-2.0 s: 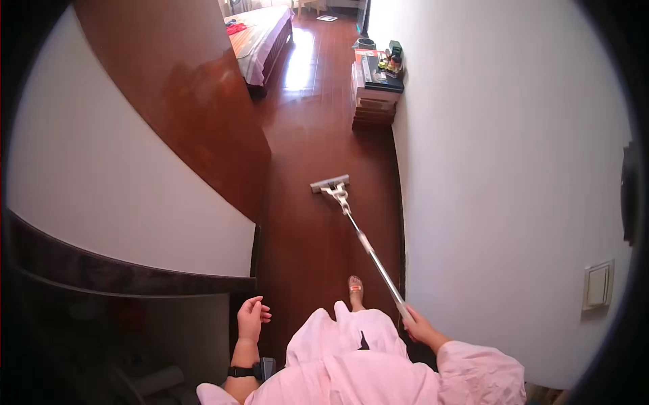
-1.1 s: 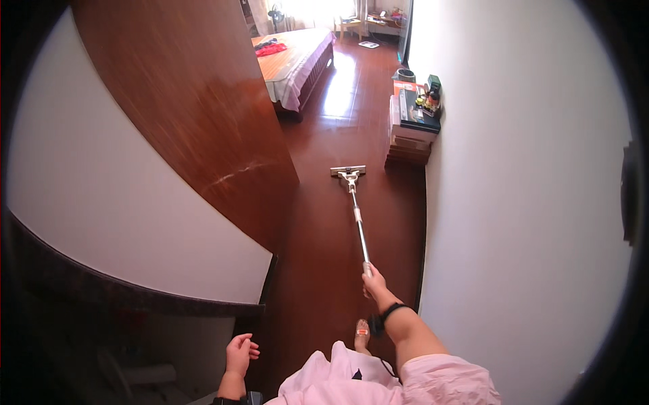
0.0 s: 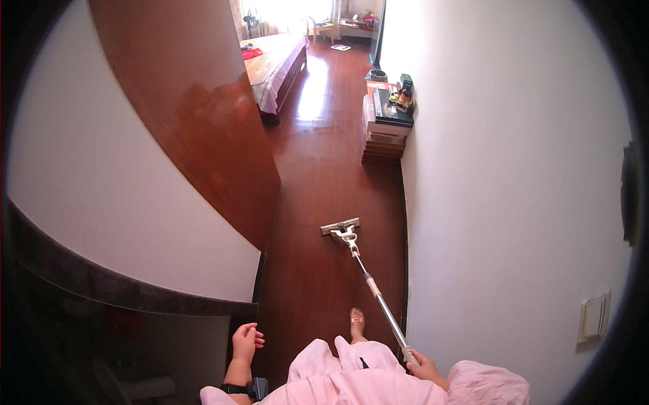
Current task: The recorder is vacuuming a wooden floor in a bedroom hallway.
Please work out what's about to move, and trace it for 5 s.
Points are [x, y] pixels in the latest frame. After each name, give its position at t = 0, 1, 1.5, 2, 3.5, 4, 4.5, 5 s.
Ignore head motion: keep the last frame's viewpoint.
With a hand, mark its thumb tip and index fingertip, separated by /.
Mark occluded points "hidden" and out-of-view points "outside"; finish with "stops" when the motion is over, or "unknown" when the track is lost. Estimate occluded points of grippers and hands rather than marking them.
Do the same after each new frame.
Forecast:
white sponge mop with metal pole: [372, 286] [368, 268] [361, 255] [339, 193] [328, 217] [362, 280] [327, 273] [321, 274]
left hand: [253, 328]/[256, 325] [248, 334]/[251, 331] [244, 330]/[248, 326] [246, 349]/[249, 346] [243, 349]/[247, 346] [245, 336]/[248, 333] [300, 331]/[303, 337] [297, 361]/[294, 361]
right hand: [407, 365]/[411, 349] [406, 340]/[407, 324] [393, 327]/[394, 312] [345, 239]/[346, 229] [330, 273]/[332, 262] [398, 355]/[401, 337] [290, 350]/[284, 339] [371, 303]/[370, 299]

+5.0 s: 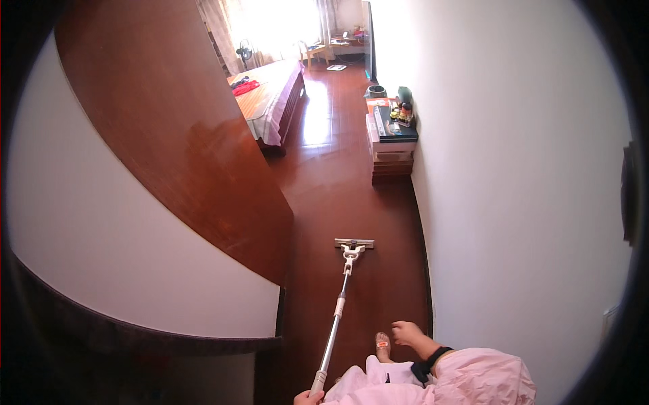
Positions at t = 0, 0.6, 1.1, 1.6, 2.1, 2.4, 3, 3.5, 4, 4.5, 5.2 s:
white sponge mop with metal pole: [340, 306] [338, 250] [314, 329] [329, 320] [330, 287] [339, 238] [320, 343] [333, 276] [333, 247] [318, 345] [328, 261]
left hand: [322, 392]/[319, 392] [324, 303]/[323, 299] [289, 404]/[290, 400] [311, 400]/[308, 393] [326, 368]/[320, 359] [346, 289]/[352, 290] outside/[287, 396] [326, 360]/[320, 351] [325, 308]/[320, 302] outside [315, 327]/[310, 319]
right hand: [394, 329]/[393, 325] [442, 318]/[439, 315] [365, 325]/[362, 324] [313, 371]/[326, 379] [313, 348]/[318, 354] [341, 287]/[340, 299] [298, 386]/[307, 396] [323, 327]/[323, 331] [396, 315]/[394, 318] [376, 336]/[375, 339] [407, 319]/[404, 321]

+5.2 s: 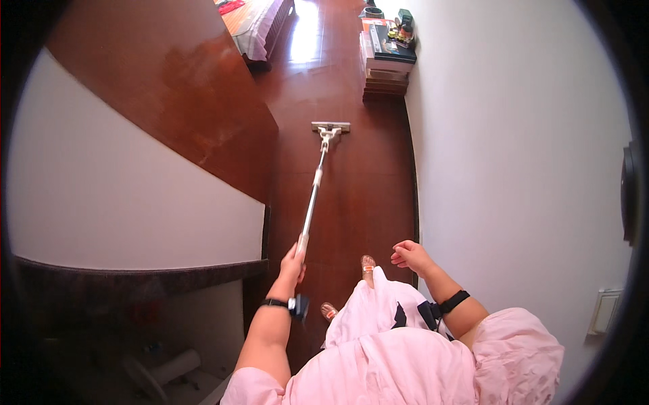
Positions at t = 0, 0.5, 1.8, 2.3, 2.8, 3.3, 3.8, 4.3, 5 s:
white sponge mop with metal pole: [317, 178] [301, 290] [297, 277] [310, 225] [314, 184] [298, 292] [310, 190] [305, 224] [300, 266]
left hand: [303, 251]/[298, 242] [292, 385]/[290, 380] [273, 372]/[267, 359] [296, 315]/[291, 304] [302, 255]/[298, 245] [283, 389]/[277, 379] [296, 267]/[298, 276] [285, 310]/[280, 296] [283, 353]/[282, 344]
right hand: [397, 247]/[394, 249] [357, 263]/[355, 264] [362, 279]/[361, 280] [371, 277]/[371, 277] [390, 262]/[388, 263] [354, 286]/[354, 286] [388, 274]/[386, 273] [377, 283]/[376, 282] [358, 310]/[357, 308]

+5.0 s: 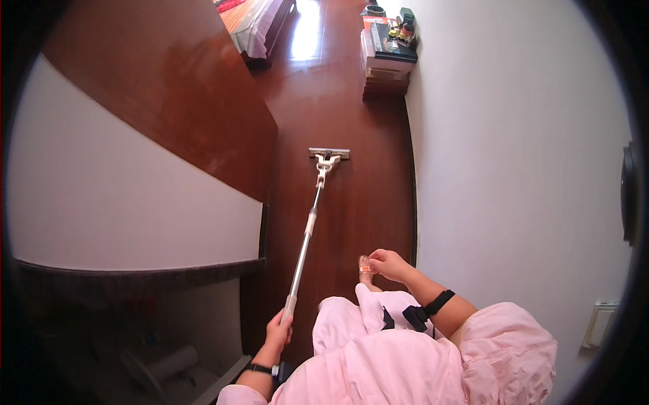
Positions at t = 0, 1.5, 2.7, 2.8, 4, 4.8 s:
white sponge mop with metal pole: [310, 224] [334, 186] [330, 159] [331, 163] [330, 162] [345, 247]
left hand: [292, 318]/[290, 309] [350, 251]/[358, 255] [268, 322]/[272, 315] [267, 322]/[271, 314] [248, 309]/[251, 303] [238, 308]/[244, 303]
right hand: [370, 261]/[369, 262] [345, 238]/[344, 256] [336, 221]/[339, 206] [337, 224]/[339, 209] [334, 230]/[338, 215] [376, 340]/[383, 320]

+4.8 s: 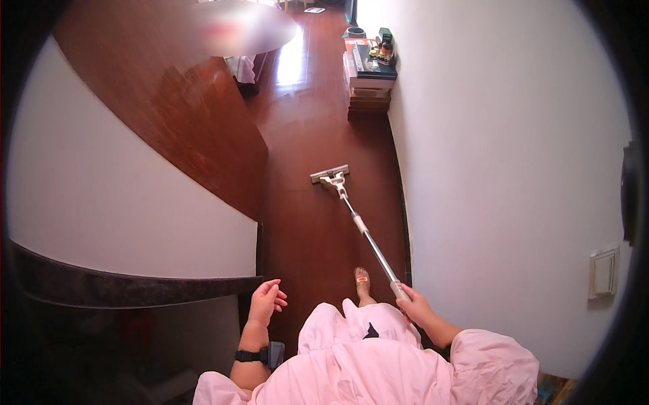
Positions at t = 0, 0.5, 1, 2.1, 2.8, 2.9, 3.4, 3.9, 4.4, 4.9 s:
white sponge mop with metal pole: [360, 224] [336, 144] [378, 243] [354, 193] [357, 206] [346, 182] [358, 175] [389, 246] [374, 209] [388, 251]
left hand: [275, 286]/[279, 282] [271, 295]/[273, 291] [274, 286]/[278, 282] [267, 292]/[270, 287] [269, 291]/[271, 286] [265, 293]/[267, 289] [264, 294]/[267, 289] [264, 289]/[267, 269] unknown
right hand: [398, 300]/[400, 282] [349, 198]/[349, 184] [432, 319]/[432, 302] [406, 251]/[401, 237] [400, 278]/[399, 264] [382, 247]/[381, 233] [400, 234]/[397, 225] [437, 326]/[437, 312] [409, 264]/[405, 252] [434, 307]/[432, 294]

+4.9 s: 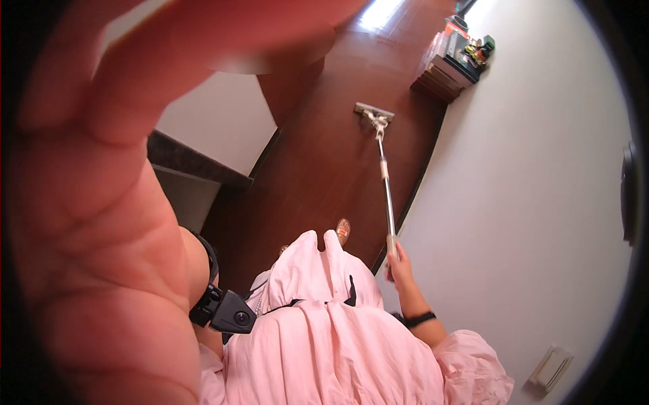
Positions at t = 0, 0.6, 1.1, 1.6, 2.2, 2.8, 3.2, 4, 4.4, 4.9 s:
white sponge mop with metal pole: [384, 170] [377, 183] [376, 186] [365, 253] [363, 218] [333, 347] [342, 329] [339, 308] [331, 340] [349, 259]
left hand: outside/[48, 119] [299, 266]/[302, 255] [300, 257]/[305, 252] [225, 253]/[228, 252] [245, 306]/[247, 304] [198, 338]/[202, 333] [216, 320]/[220, 315] [212, 337]/[215, 332] [215, 332]/[219, 328] [204, 347]/[206, 342]
right hand: [392, 253]/[398, 241] [359, 246]/[368, 232] [368, 263]/[376, 248] [357, 343]/[366, 331] [348, 267]/[358, 253] [330, 404]/[340, 394] [338, 379]/[346, 368] [341, 363]/[348, 351] [326, 397]/[334, 389] [338, 308]/[346, 294]

